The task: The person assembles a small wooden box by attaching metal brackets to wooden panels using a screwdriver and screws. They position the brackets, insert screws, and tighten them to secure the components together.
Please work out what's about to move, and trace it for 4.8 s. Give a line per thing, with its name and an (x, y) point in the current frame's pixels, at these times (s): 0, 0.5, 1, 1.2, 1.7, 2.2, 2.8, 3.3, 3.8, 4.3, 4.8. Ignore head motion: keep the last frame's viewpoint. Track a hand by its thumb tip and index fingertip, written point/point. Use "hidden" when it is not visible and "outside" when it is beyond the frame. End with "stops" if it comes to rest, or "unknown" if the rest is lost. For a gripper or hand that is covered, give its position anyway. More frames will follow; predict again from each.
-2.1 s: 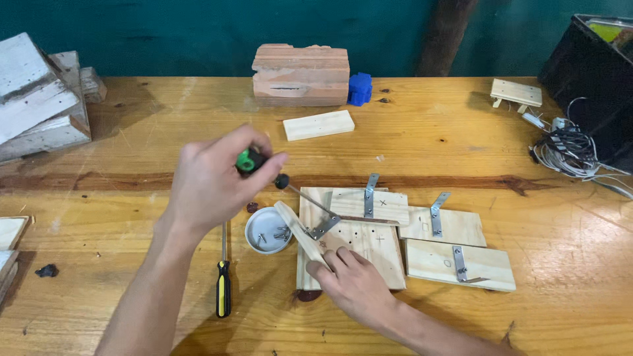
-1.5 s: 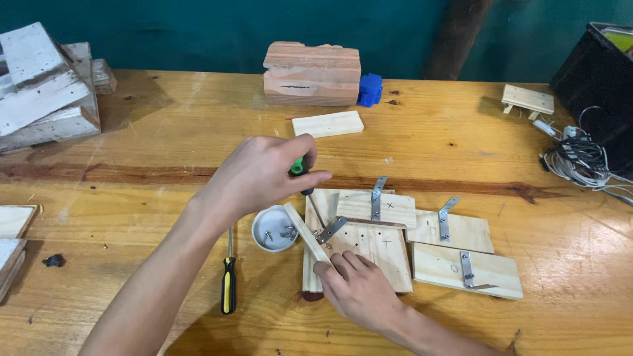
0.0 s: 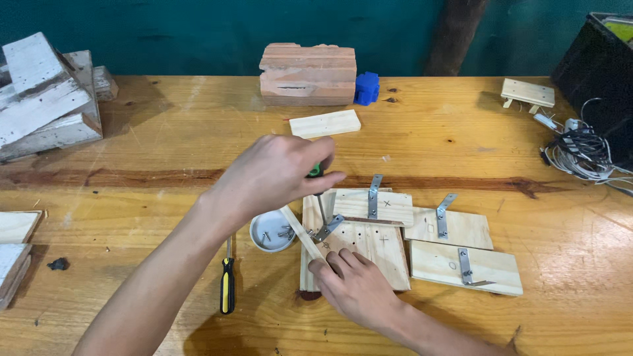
green and black screwdriver: (318, 192) (277, 182) (254, 191) (248, 188) (248, 190) (234, 184) (204, 169) (226, 180) (292, 211) (345, 209) (358, 191)
small wooden panel with crossed-out circle mark: (303, 235) (309, 242) (309, 242) (309, 242) (310, 228) (302, 230) (300, 234) (311, 240) (349, 249) stops
metal L-bracket: (327, 229) (319, 236) (317, 234) (315, 232) (321, 227) (316, 229) (324, 223) (332, 217) (352, 232) (353, 247) (353, 247)
left hand: (341, 179)/(316, 165) (276, 162)/(261, 166) (236, 166)/(229, 179) (226, 162)/(221, 176) (225, 163)/(220, 175) (208, 157)/(207, 170) (166, 148)/(171, 160) (196, 154)/(194, 173) (291, 196)/(274, 192) (369, 202)/(350, 198) (381, 203)/(373, 178)
right hand: (321, 273)/(317, 266) (327, 228)/(336, 221) (333, 231)/(332, 227) (334, 233)/(329, 225) (333, 233)/(336, 229) (331, 224)/(333, 221) (286, 216)/(297, 202) (327, 261)/(325, 239) (380, 264)/(340, 248) (349, 233)/(362, 227) (353, 221)/(369, 229)

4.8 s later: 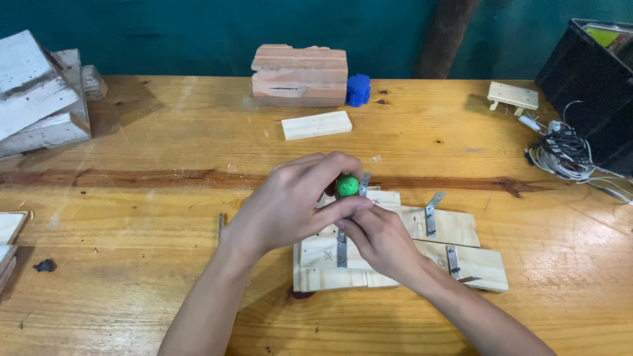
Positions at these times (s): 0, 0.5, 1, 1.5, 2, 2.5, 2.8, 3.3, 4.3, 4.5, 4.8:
green and black screwdriver: (346, 193) (357, 199) (346, 204) (348, 205) (339, 208) (347, 203) (348, 201) (347, 196) (363, 197) (366, 196) (353, 198)
left hand: (367, 205)/(359, 181) (358, 203)/(381, 178) (351, 193)/(358, 186) (373, 197)/(348, 178) (380, 187)/(320, 188) (373, 207)/(344, 183) (379, 198)/(358, 163) (374, 181)/(351, 163) (386, 209)/(365, 173) (384, 197)/(387, 168) (376, 188)/(362, 171)
right hand: (342, 223)/(358, 231) (345, 219)/(345, 219) (359, 278)/(371, 223) (364, 275)/(369, 241) (365, 275)/(372, 241) (365, 276)/(370, 241) (364, 276)/(370, 240) (366, 270)/(369, 234) stops

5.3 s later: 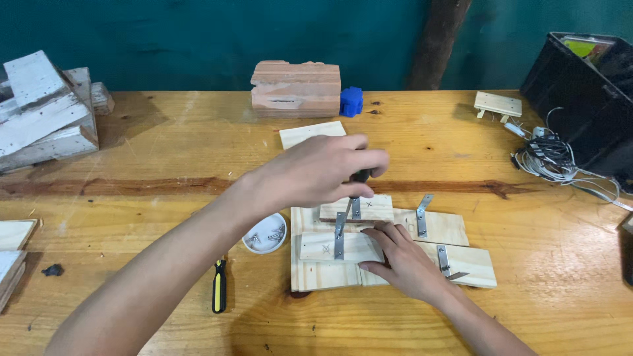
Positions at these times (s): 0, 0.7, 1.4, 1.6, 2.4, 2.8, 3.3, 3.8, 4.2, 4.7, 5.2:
green and black screwdriver: (355, 189) (345, 204) (344, 201) (346, 195) (257, 192) (243, 197) (202, 192) (284, 205) (335, 204) (335, 204) (348, 209)
left hand: (370, 197)/(365, 177) (376, 187)/(353, 167) (366, 200)/(361, 160) (344, 177)/(351, 190) (257, 184)/(242, 174) (238, 182)/(227, 179) (192, 176)/(181, 177) (298, 200)/(278, 183) (358, 201)/(341, 181) (358, 205)/(343, 186) (351, 215)/(357, 201)
right hand: (360, 265)/(363, 231) (361, 265)/(364, 232) (360, 267)/(362, 233) (360, 266)/(364, 232) (340, 238)/(342, 232) (341, 231)/(336, 228) (278, 232)/(277, 229) (314, 235)/(307, 219) (334, 230)/(342, 236) (336, 232)/(343, 239) (340, 238)/(347, 245)

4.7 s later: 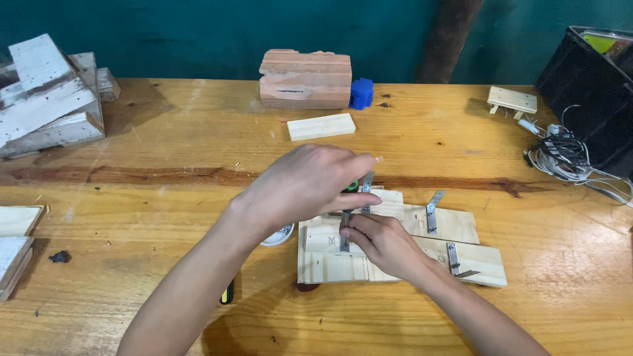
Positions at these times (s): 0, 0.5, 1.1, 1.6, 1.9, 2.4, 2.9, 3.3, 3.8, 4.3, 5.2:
green and black screwdriver: (348, 203) (362, 208) (352, 198) (353, 200) (349, 205) (365, 198) (355, 202) (367, 204) (363, 206) (361, 203) (358, 195)
left hand: (371, 204)/(356, 183) (365, 214)/(371, 200) (374, 207)/(344, 186) (365, 196)/(365, 185) (376, 188)/(362, 158) (388, 210)/(356, 181) (353, 199)/(370, 189) (398, 222)/(384, 190) (372, 212)/(382, 188) (359, 207)/(379, 187) (373, 203)/(366, 189)
right hand: (345, 229)/(352, 236) (349, 236)/(356, 242) (363, 261)/(362, 225) (364, 262)/(363, 226) (362, 261)/(362, 224) (364, 260)/(364, 224) (363, 260)/(363, 224) (364, 261)/(367, 226) (362, 262)/(362, 225) stops

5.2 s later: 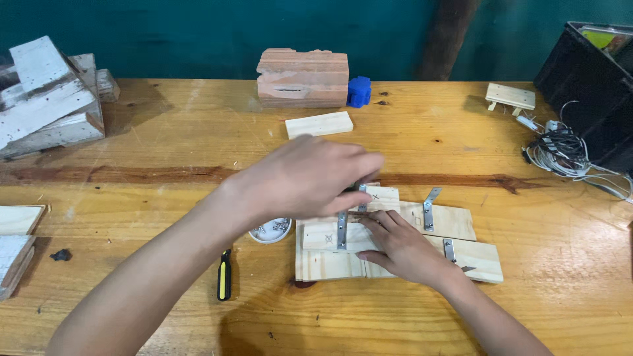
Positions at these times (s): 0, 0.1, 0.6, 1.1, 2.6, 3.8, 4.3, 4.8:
green and black screwdriver: (352, 190) (351, 188) (348, 198) (347, 196) (209, 178) (247, 182) (261, 198) (239, 178)
metal L-bracket: (342, 228) (342, 227) (342, 228) (342, 227) (344, 206) (349, 229) (347, 231) (273, 213)
left hand: (367, 197)/(360, 183) (371, 198)/(361, 175) (340, 195)/(366, 182) (350, 203)/(360, 184) (198, 158)/(188, 161) (237, 187)/(234, 181) (262, 206)/(259, 203) (245, 186)/(242, 192)
right hand: (361, 256)/(359, 219) (361, 255)/(359, 219) (359, 256)/(358, 220) (359, 256)/(356, 218) (291, 233)/(292, 226) (363, 224)/(365, 216) (372, 223)/(369, 222) (297, 208)/(300, 207)

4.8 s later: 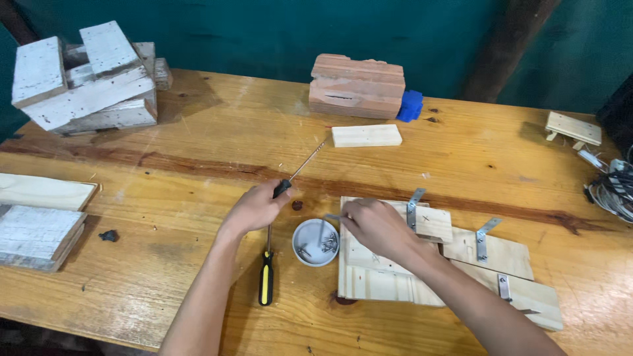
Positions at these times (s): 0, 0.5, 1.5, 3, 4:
green and black screwdriver: (288, 183) (285, 179) (300, 206) (385, 256) (440, 227)
small wooden panel with crossed-out circle mark: (384, 257) (384, 257) (354, 279) (299, 285) (299, 285)
metal L-bracket: (323, 223) (300, 202) hidden (306, 205) (306, 205)
small wooden panel with X mark and bracket: (412, 220) (412, 220) (412, 220) (412, 220) (399, 255)
left hand: (294, 192)/(288, 196) (288, 187)/(283, 196) (302, 228)/(291, 221) (402, 273)/(388, 255) (381, 272)/(384, 226)
right hand: (346, 221)/(348, 220) (316, 201)/(318, 202) (366, 309)/(375, 266) (400, 267)/(402, 263) (438, 241)/(424, 238)

